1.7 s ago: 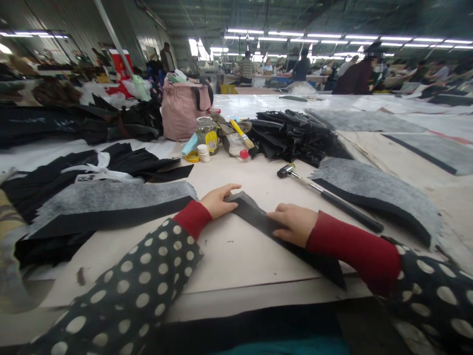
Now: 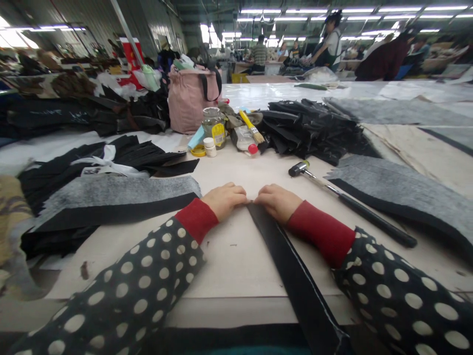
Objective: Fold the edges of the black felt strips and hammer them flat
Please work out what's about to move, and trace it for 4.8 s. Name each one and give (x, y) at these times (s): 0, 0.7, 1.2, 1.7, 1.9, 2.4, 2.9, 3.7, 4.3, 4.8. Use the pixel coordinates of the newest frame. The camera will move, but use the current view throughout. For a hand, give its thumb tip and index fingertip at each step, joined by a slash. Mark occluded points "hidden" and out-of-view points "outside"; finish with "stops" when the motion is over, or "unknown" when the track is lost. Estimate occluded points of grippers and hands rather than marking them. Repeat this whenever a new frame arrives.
black felt strip with folded edges: (290, 268) (292, 270) (290, 270) (290, 270) (290, 268) (296, 271) (279, 217) (316, 217) (315, 219) (319, 219)
left hand: (241, 202)/(249, 206) (253, 204)/(261, 197) (253, 204)/(261, 203) (253, 207)/(261, 207) (254, 206)/(260, 208) (260, 209)/(263, 204) (254, 203)/(255, 202) (254, 203)/(259, 205) (253, 213)/(259, 211) (252, 214)/(260, 214)
right hand: (264, 204)/(253, 205) (268, 200)/(257, 199) (271, 200)/(264, 201) (272, 204)/(266, 207) (273, 204)/(267, 208) (279, 231)/(282, 219) (273, 208)/(269, 204) (273, 209)/(266, 206) (273, 214)/(268, 215) (281, 218)/(270, 210)

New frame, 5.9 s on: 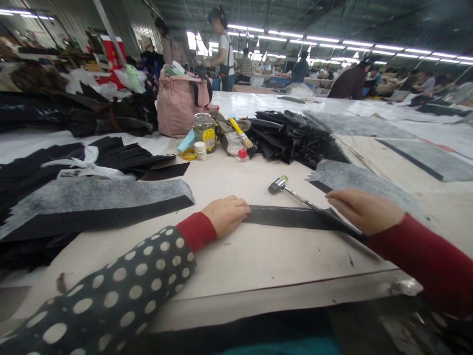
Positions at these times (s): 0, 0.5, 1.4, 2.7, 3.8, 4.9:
black felt strip with folded edges: (285, 217) (287, 217) (287, 216) (287, 216) (254, 205) (259, 204)
small mallet with black handle: (319, 210) (324, 212) (344, 222) (309, 222) (372, 245) (378, 275)
left hand: (247, 217)/(251, 215) (246, 216)/(251, 216) (247, 216)/(251, 215) (246, 216)/(244, 217) (291, 214)/(294, 212) (299, 217)/(304, 218)
right hand: (332, 200)/(327, 198) (349, 233)/(340, 217) (369, 272)/(356, 239) (332, 251)/(317, 226) (415, 290)/(396, 263) (445, 345)/(418, 303)

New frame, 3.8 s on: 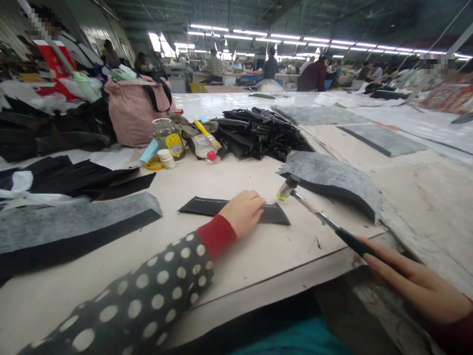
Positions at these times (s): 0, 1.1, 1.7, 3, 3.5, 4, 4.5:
black felt strip with folded edges: (224, 207) (230, 205) (229, 207) (228, 205) (232, 207) stops
small mallet with black handle: (334, 227) (342, 253) (339, 240) (351, 218) (327, 227) (299, 223) (286, 217)
left hand: (260, 210)/(264, 207) (270, 212)/(275, 212) (269, 213)/(275, 213) (269, 215)/(272, 216) (261, 222)/(265, 222) (258, 230)/(267, 224) (259, 231)/(267, 225)
right hand: (370, 261)/(355, 239) (395, 305)/(374, 272) (383, 283)/(360, 246) (391, 272)/(370, 233) (368, 265)/(349, 232) (332, 249)/(317, 226) (319, 239)/(305, 218)

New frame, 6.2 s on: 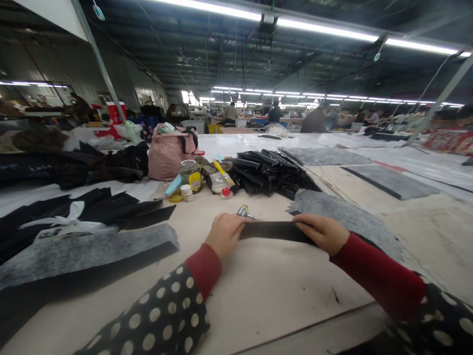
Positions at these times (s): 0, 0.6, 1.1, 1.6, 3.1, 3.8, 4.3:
black felt strip with folded edges: (271, 230) (270, 140) hidden hidden hidden hidden hidden
black strip with grey backing: hidden hidden (341, 212) (350, 223) (297, 239) (272, 269) (272, 269)
plain black felt strip: hidden hidden hidden hidden (81, 284) (81, 284) (94, 279)
left hand: (242, 224)/(248, 222) (252, 245)/(264, 238) (254, 245)/(263, 243) (268, 245)/(278, 240) (263, 255)/(271, 247) (167, 256)/(171, 252) (180, 262)/(181, 256)
right hand: (299, 225)/(291, 225) (300, 138)/(299, 134) (308, 218)/(304, 221) (312, 228)/(311, 230) (296, 261)/(289, 255) (205, 276)/(204, 281) (197, 264)/(188, 262)

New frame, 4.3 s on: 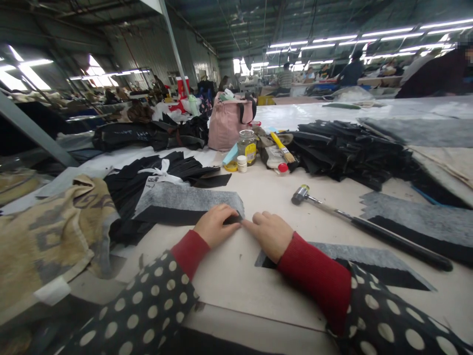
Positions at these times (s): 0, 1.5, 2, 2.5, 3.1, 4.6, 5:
plain black felt strip: (183, 217) (179, 220) (167, 190) (145, 141) (383, 295) (365, 284) (368, 280)
left hand: (238, 223)/(239, 218) (223, 204)/(225, 207) unknown
right hand: (255, 230)/(245, 225) (229, 235)/(232, 231) (224, 233)/(229, 227) (248, 190)/(236, 192) (368, 246)/(355, 245) (403, 270)/(403, 269) (400, 266)/(408, 272)

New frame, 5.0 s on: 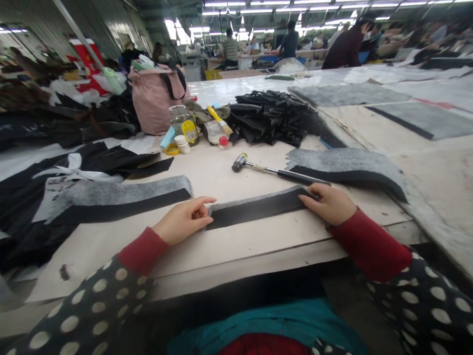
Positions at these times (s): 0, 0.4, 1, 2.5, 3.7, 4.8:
left hand: (212, 218)/(217, 203) (213, 218)/(216, 203) (212, 218)/(216, 198) (247, 210)/(251, 209) (309, 221)/(320, 218) (309, 221)/(328, 210)
right hand: (301, 197)/(307, 199) (302, 199)/(307, 201) (301, 200)/(309, 201) (322, 226)/(313, 218) (321, 214)/(318, 214) (327, 223)/(316, 222)

